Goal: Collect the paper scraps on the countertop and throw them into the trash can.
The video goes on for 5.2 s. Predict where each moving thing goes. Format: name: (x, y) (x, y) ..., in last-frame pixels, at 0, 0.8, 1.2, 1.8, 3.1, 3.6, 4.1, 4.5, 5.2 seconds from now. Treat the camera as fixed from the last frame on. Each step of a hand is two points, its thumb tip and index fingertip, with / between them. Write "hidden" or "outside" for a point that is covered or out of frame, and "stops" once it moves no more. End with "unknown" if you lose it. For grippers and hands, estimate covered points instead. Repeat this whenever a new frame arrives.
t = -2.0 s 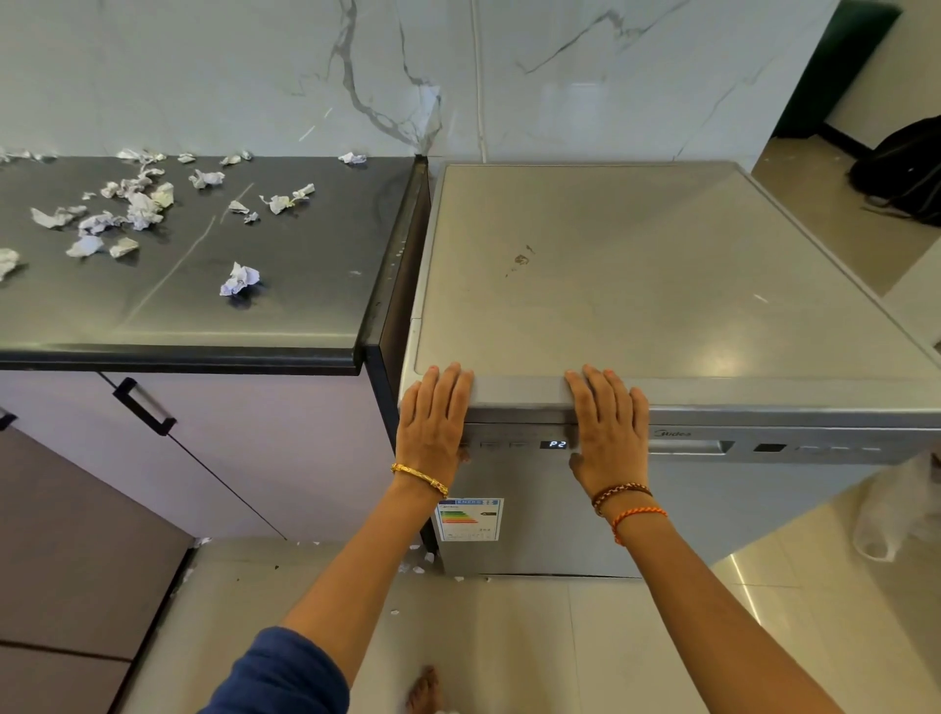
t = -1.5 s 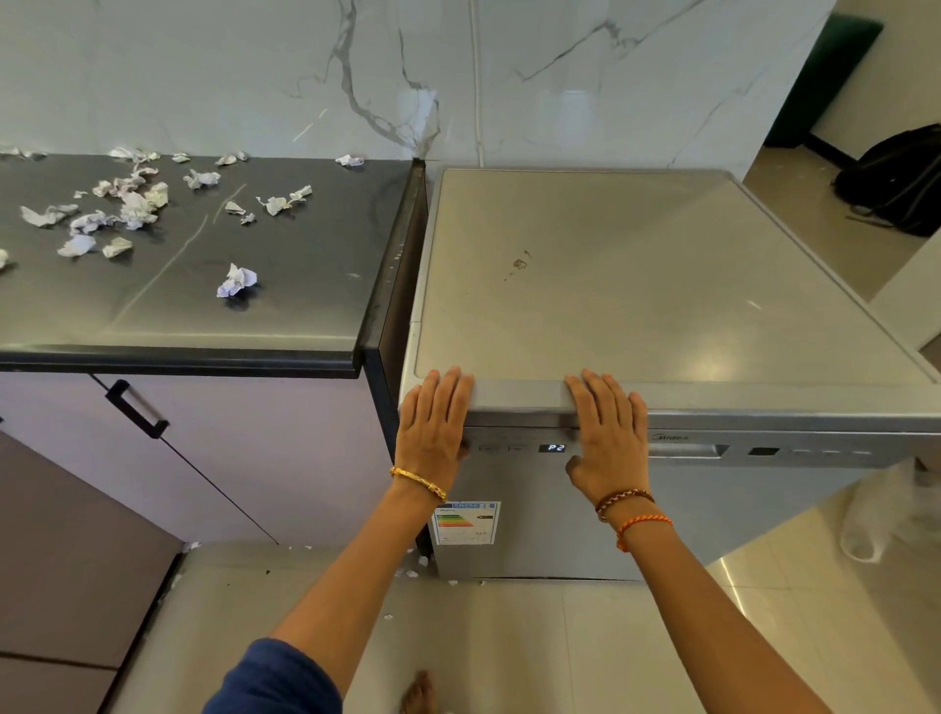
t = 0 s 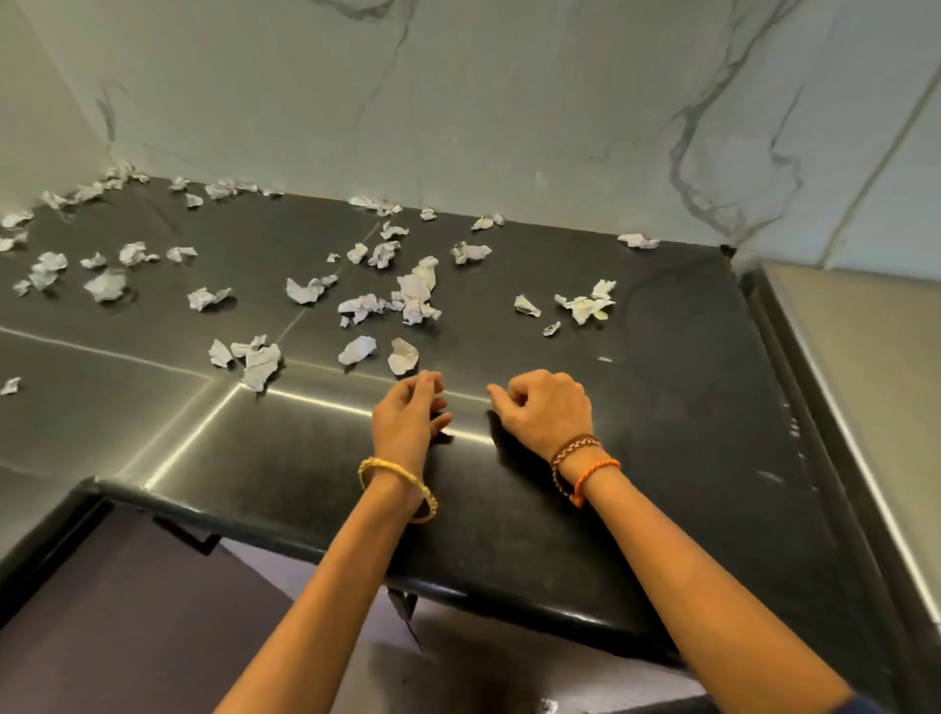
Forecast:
bunch of crumpled paper scraps: hidden (448, 353) (448, 348) (447, 350) (500, 290) (499, 274) (463, 296) (438, 293) (425, 293)
crumpled white paper scrap: (587, 303) (587, 303) (557, 324) (458, 294) hidden hidden hidden hidden hidden
small white paper scrap: (637, 240) (637, 240) (637, 240) (637, 240) (637, 240) (567, 236) hidden hidden hidden
left hand: (430, 371)/(444, 377) (453, 313)/(464, 320) (446, 304)/(466, 310) (438, 304)/(471, 305) (492, 256)/(515, 257) (499, 238)/(515, 252) (463, 260)/(489, 261) (440, 257)/(441, 267) (416, 256)/(425, 260)
right hand: (493, 381)/(526, 418) (534, 300)/(571, 276) (532, 307)/(563, 310) (436, 272)/(432, 290) (606, 241)/(612, 229) (573, 232)/(569, 226) (472, 291)/(458, 286) (463, 223)/(481, 210) (451, 287)/(482, 306)

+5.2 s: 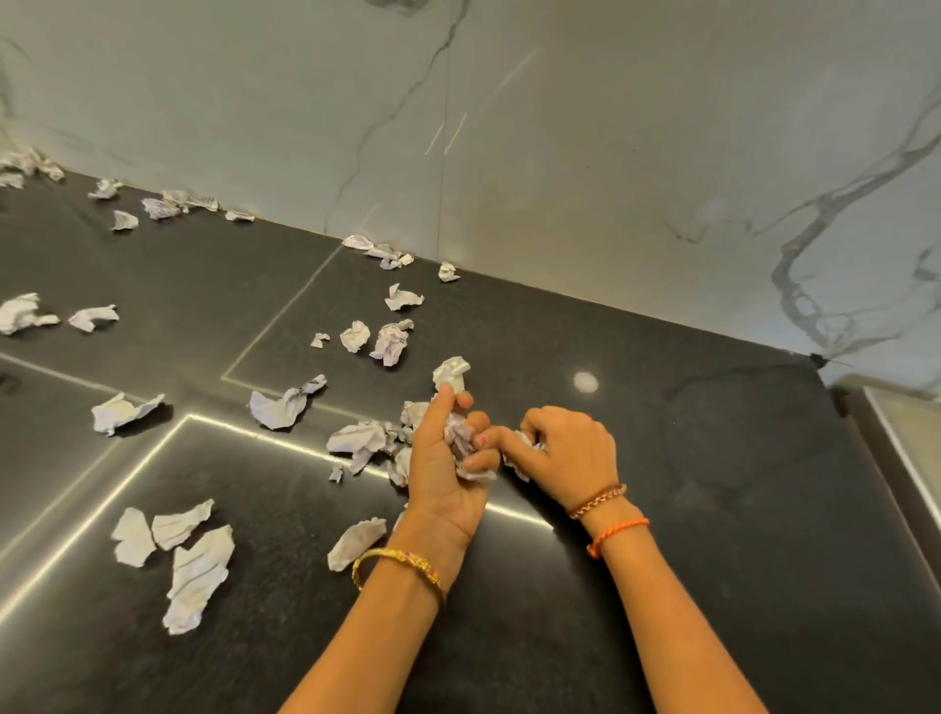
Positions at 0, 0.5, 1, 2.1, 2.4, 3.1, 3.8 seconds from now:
bunch of crumpled paper scraps: (462, 442) (411, 536) (288, 499) (297, 529) (345, 551) (332, 535) (220, 525)
left hand: (451, 381)/(469, 399) (401, 453)/(453, 455) (274, 425)/(293, 446) (276, 469)/(301, 478) (324, 476)/(370, 475) (313, 471)/(333, 474) (209, 476)/(215, 460)
right hand: (499, 433)/(536, 451) (418, 482)/(412, 468) (371, 404)/(381, 344) (423, 470)/(419, 525) (388, 447)/(375, 482) (362, 561)/(408, 442) (318, 479)/(333, 438)

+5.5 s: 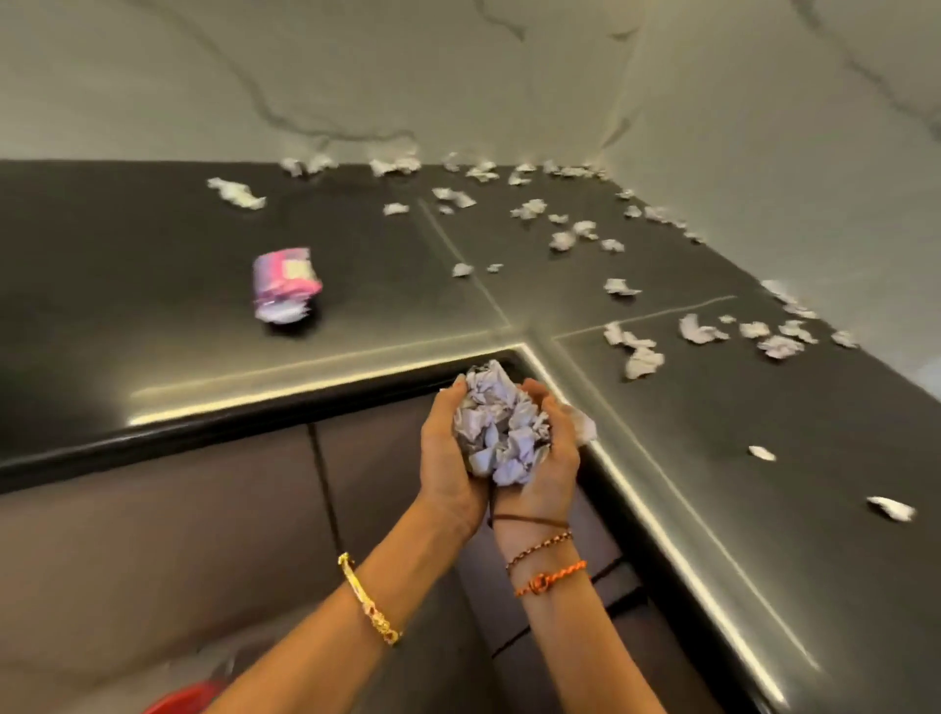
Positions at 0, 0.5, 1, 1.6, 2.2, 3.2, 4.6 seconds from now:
bunch of crumpled paper scraps: (637, 352) (637, 352) (637, 352) (637, 352) (637, 352) (689, 326) (725, 370)

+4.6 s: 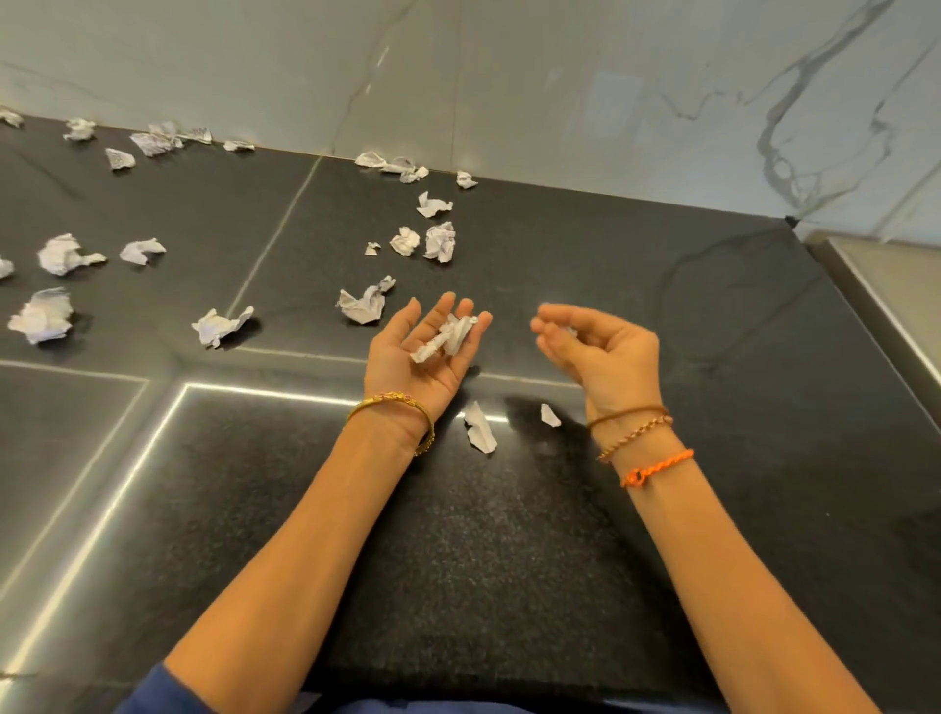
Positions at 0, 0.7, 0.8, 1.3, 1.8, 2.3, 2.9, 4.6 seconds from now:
bunch of crumpled paper scraps: (444, 337) (412, 341) (417, 343) (384, 331) (293, 322) (326, 307) (306, 241) (351, 199)
flat white paper scrap: (479, 428) (479, 428) (480, 409) (427, 297) hidden hidden hidden hidden
crumpled white paper scrap: (363, 302) (363, 302) (363, 302) (363, 302) (363, 302) (353, 253) hidden hidden
left hand: (428, 295)/(466, 298) (406, 297)/(425, 293) (410, 297)/(432, 296) (369, 287)/(393, 288) (278, 273)/(292, 272) (296, 266)/(325, 263) (289, 202)/(306, 196) (329, 170)/(354, 163)
right hand: (538, 333)/(538, 306) (488, 445)/(525, 399) (480, 429)/(503, 392) (438, 316)/(426, 309) (345, 291)/(337, 258) (344, 262)/(332, 238) (391, 238)/(406, 205) (402, 198)/(432, 165)

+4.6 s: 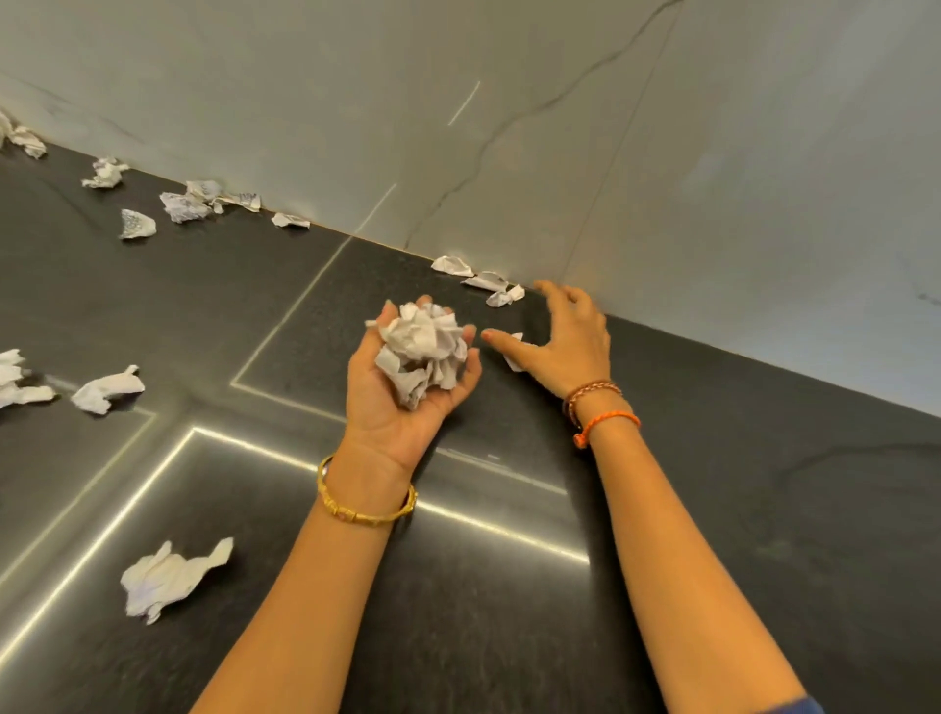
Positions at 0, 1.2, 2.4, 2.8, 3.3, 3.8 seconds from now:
bunch of crumpled paper scraps: (421, 349) (440, 360) (383, 363) (350, 584) outside outside
crumpled white paper scrap: (169, 577) (169, 577) (169, 577) (169, 577) (169, 577) outside
left hand: (398, 302)/(436, 302) (425, 307)/(464, 304) (350, 317)/(380, 343) (320, 523)/(351, 566) outside unknown
right hand: (487, 333)/(532, 285) (459, 291)/(418, 273) (467, 385)/(475, 420) (571, 491)/(584, 561) (97, 545)/(172, 501) outside

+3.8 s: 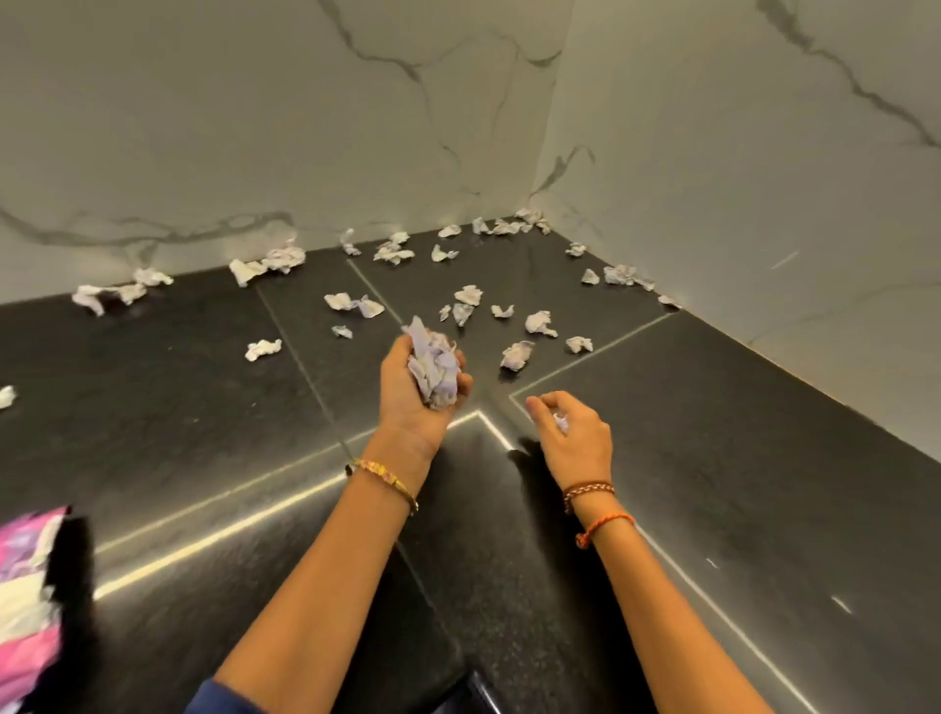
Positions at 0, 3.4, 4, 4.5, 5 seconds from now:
bunch of crumpled paper scraps: (432, 364) outside hidden hidden hidden
left hand: (413, 325)/(439, 336) outside unknown
right hand: (530, 395)/(532, 410) outside unknown

